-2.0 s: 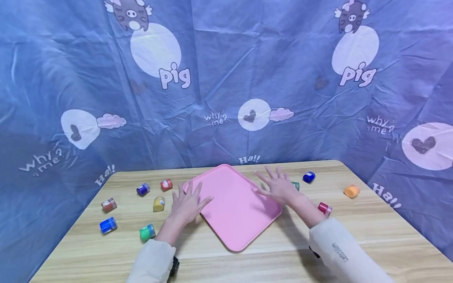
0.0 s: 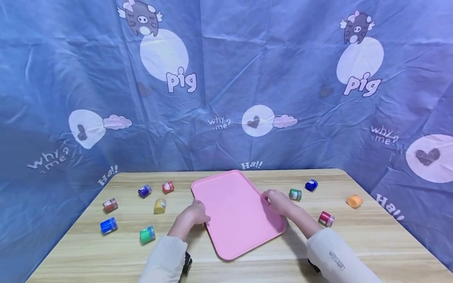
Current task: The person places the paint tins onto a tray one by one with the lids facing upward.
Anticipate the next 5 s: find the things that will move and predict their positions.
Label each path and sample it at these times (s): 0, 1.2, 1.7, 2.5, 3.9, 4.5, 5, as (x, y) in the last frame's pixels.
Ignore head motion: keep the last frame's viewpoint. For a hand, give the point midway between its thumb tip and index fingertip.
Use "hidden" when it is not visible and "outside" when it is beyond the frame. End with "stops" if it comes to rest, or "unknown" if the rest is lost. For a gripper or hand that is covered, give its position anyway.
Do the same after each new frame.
left hand: (207, 214) (207, 213) (207, 227) (206, 220) (202, 225) stops
right hand: (273, 205) (275, 209) (273, 206) (274, 213) (272, 217) (293, 198) (298, 197)

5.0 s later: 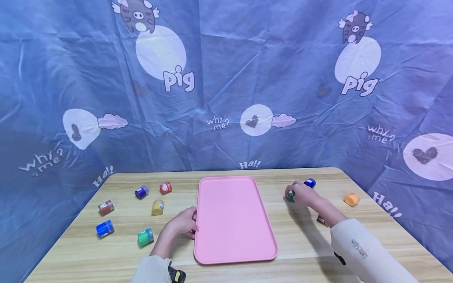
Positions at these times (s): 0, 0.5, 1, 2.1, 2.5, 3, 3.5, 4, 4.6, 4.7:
dark green paint tin: (291, 195) (289, 196) (287, 195) (276, 187) (266, 185) (259, 181) (253, 181) (248, 182) stops
right hand: (298, 197) (296, 197) (293, 199) (281, 190) (271, 188) (263, 186) (257, 184) (250, 182) (251, 186) (251, 186)

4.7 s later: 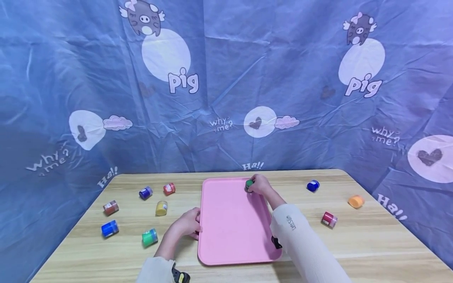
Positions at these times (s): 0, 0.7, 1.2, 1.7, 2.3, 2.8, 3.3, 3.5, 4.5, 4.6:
right hand: (254, 187) (257, 184) (288, 180) (312, 203) (335, 229) (341, 227) (337, 224) (336, 223) (331, 228) (330, 226)

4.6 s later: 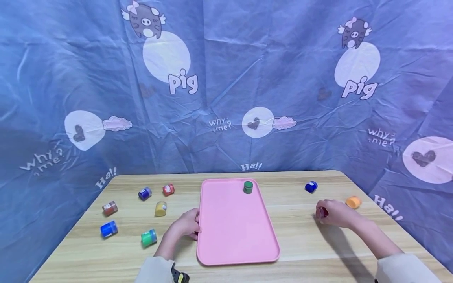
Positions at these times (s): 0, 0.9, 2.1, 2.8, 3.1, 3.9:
crimson paint tin: (322, 212) (306, 205) (277, 197) (262, 192) (258, 191) (252, 194)
right hand: (327, 221) (310, 211) (280, 203) (264, 198) (261, 194) (255, 196)

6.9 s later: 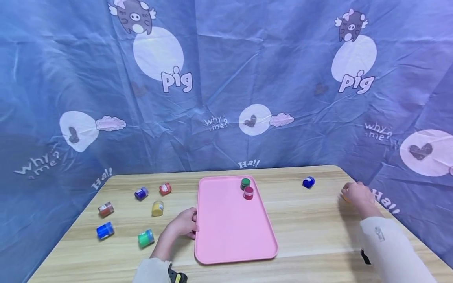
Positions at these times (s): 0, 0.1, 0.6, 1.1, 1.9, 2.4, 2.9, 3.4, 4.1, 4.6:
orange paint tin: (346, 196) (345, 196) (344, 194) (349, 196) (346, 191) (335, 189) (321, 189) (307, 188) (290, 192) (275, 196)
right hand: (353, 191) (352, 192) (352, 194) (360, 201) (358, 196) (346, 193) (331, 193) (318, 191) (293, 195) (279, 199)

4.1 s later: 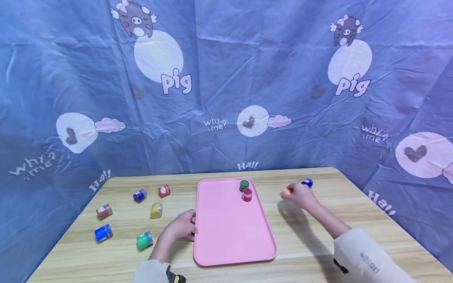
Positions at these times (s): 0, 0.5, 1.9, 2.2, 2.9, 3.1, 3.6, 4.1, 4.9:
orange paint tin: (287, 193) (272, 197) (251, 203) stops
right hand: (290, 196) (276, 200) (256, 205) (255, 205) (261, 202) (269, 196) (301, 178) (309, 185) (312, 189)

